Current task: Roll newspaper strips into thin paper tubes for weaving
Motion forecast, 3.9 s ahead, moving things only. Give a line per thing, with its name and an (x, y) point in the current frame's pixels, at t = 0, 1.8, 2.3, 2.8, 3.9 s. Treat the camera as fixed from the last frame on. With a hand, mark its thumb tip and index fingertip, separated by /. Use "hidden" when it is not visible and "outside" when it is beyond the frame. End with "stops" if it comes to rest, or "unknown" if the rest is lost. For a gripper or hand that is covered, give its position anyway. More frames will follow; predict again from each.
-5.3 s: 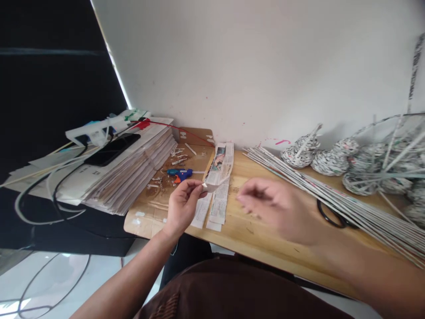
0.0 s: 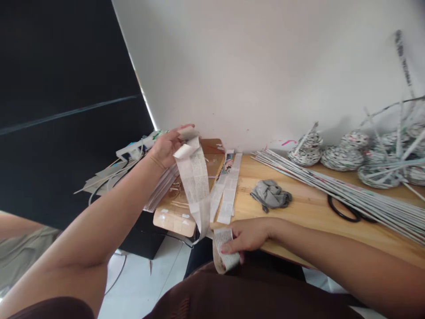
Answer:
long newspaper strip: (198, 195) (193, 247) (202, 251) (203, 251) (216, 246)
short newspaper strip: hidden (254, 186) (254, 187) (239, 205) hidden
crumpled gray cloth: (270, 194) (270, 194) (270, 194) (270, 194) (280, 199)
right hand: (222, 259)/(228, 264) (218, 260)/(218, 259) stops

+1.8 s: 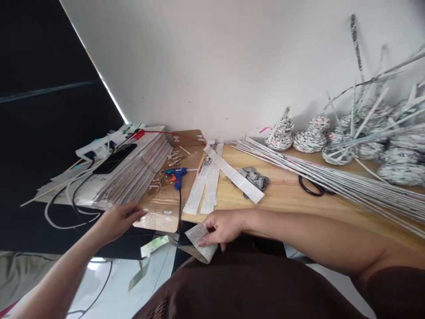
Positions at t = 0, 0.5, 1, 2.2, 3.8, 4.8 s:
long newspaper strip: (174, 242) (185, 244) (185, 244) (199, 237) (224, 215) (231, 212)
short newspaper strip: (233, 174) (234, 175) (220, 194) hidden hidden hidden
right hand: (200, 250)/(201, 249) (202, 247)/(200, 248) (202, 245)/(201, 247) (202, 244)/(203, 248) (235, 171)/(234, 180) (245, 164)/(242, 173)

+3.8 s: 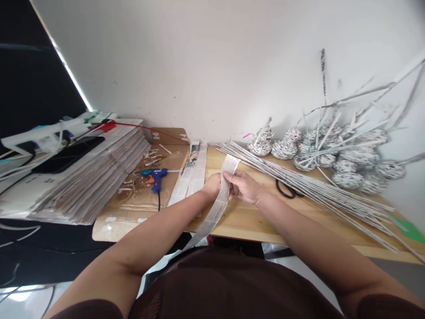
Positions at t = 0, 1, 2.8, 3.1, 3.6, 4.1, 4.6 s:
long newspaper strip: (211, 220) (218, 216) hidden (169, 246) (189, 239) (193, 228) (191, 234)
crumpled gray cloth: hidden (243, 187) (226, 187) (235, 178) (237, 181) (236, 173) (232, 175)
right hand: (224, 174)/(221, 183) (234, 168)/(230, 176) (219, 183)/(226, 192) (230, 171)/(233, 180) (230, 171)/(233, 182) (221, 182)/(220, 186) (228, 176)/(222, 178)

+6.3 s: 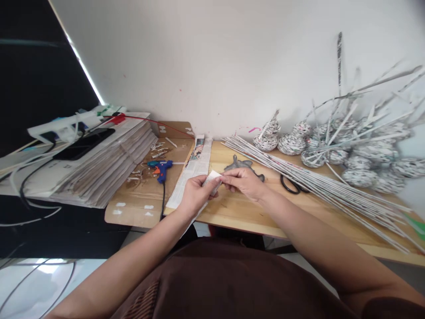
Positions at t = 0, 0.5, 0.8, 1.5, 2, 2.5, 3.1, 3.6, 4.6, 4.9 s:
long newspaper strip: (196, 215) (215, 184) (214, 183) (200, 207) (202, 205) (209, 182) (212, 182) stops
crumpled gray cloth: (240, 167) (240, 167) (240, 167) (237, 172) (235, 177) (259, 181) stops
right hand: (221, 178)/(218, 181) (221, 176)/(220, 180) (221, 173)/(227, 182) (233, 164)/(238, 175) (229, 170)/(224, 169) (220, 180)/(217, 181) (221, 176)/(219, 179) (220, 174)/(226, 181) (221, 176)/(223, 178) (220, 173)/(227, 181)

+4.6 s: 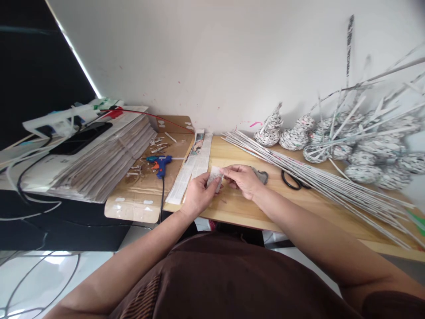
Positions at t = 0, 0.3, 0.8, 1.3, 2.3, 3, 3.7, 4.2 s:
long newspaper strip: (214, 179) (214, 178) (206, 197) (213, 179) (212, 177) (213, 177) (213, 177) (198, 206)

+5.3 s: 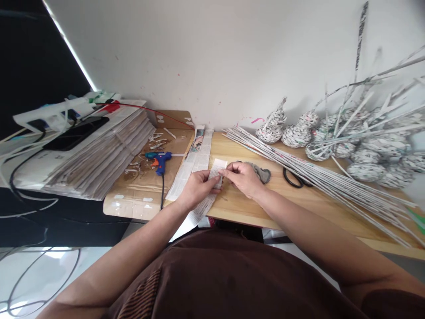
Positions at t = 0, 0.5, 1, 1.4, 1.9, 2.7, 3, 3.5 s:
long newspaper strip: (203, 206) (187, 196) (181, 187) (178, 187) (181, 189) (180, 184) stops
crumpled gray cloth: (261, 174) (238, 168) (245, 168) (232, 164) (224, 170) (242, 155) stops
left hand: (224, 176)/(220, 183) (209, 154)/(212, 157) (214, 149)/(216, 155) (210, 148)/(213, 155) (212, 151)/(215, 157) (209, 146)/(213, 152) (211, 150)/(214, 157) (213, 154)/(215, 159)
right hand: (219, 170)/(225, 177) (231, 168)/(231, 163) (234, 158)/(241, 170) (228, 151)/(229, 155) (228, 169)/(223, 166) (212, 146)/(212, 145) (213, 147)/(213, 156) (214, 146)/(217, 155)

